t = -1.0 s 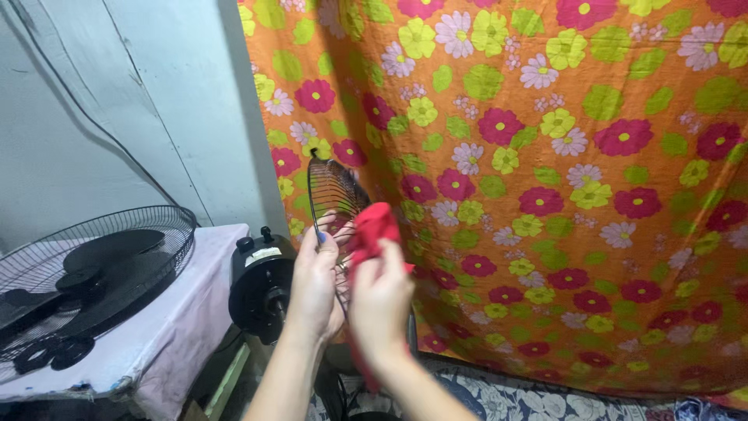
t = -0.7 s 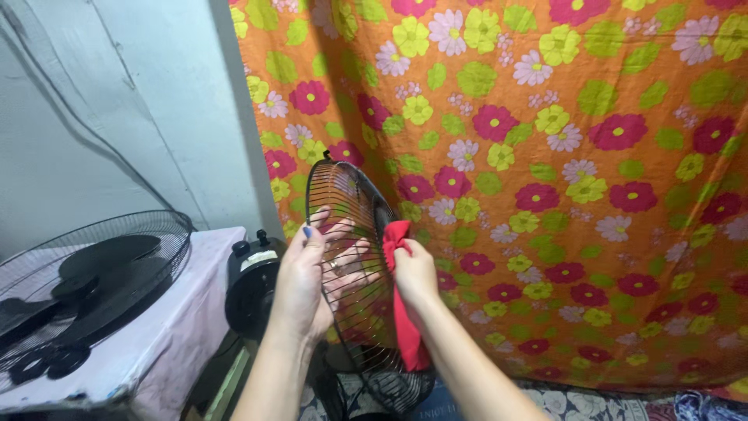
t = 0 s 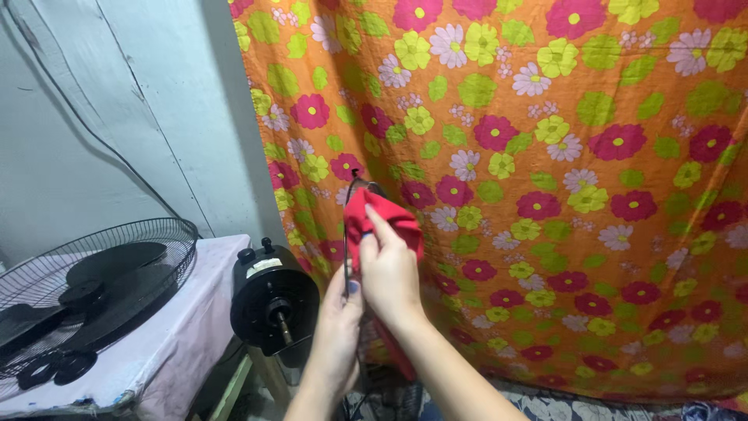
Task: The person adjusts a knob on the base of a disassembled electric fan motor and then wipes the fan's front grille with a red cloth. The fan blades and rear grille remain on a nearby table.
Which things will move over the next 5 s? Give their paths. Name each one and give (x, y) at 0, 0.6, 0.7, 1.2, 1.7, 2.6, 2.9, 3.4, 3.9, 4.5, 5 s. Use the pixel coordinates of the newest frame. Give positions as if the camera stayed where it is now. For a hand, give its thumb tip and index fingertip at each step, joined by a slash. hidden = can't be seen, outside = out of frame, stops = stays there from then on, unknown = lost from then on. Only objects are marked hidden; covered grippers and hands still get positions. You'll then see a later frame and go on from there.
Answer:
black wire fan grille: (374, 298) (384, 302) (385, 306) (372, 326) (367, 325) (385, 312) (379, 310) (378, 293) (370, 261) (359, 272) (342, 290)
red cloth: (381, 234) (399, 234) (394, 241) (378, 246) (346, 244) (423, 254) (406, 228) (427, 267) (397, 241) (381, 273) (383, 295)
left hand: (356, 280)/(364, 258) (381, 295)/(376, 268) (361, 273)/(366, 260) (338, 256)/(356, 252) (321, 260)/(355, 256) (373, 321)/(373, 270) (367, 317)/(367, 271) (347, 308)/(342, 254) (310, 247)/(314, 210) (282, 257)/(294, 220) (294, 232)/(307, 215)
right hand: (372, 235)/(373, 215) (385, 219)/(391, 213) (386, 228)/(392, 226) (379, 237)/(380, 219) (351, 271)/(330, 254) (394, 189)/(391, 186) (375, 198)/(371, 187) (414, 201)/(412, 199) (389, 230)/(379, 209) (384, 254)/(378, 236) (380, 256)/(368, 234)

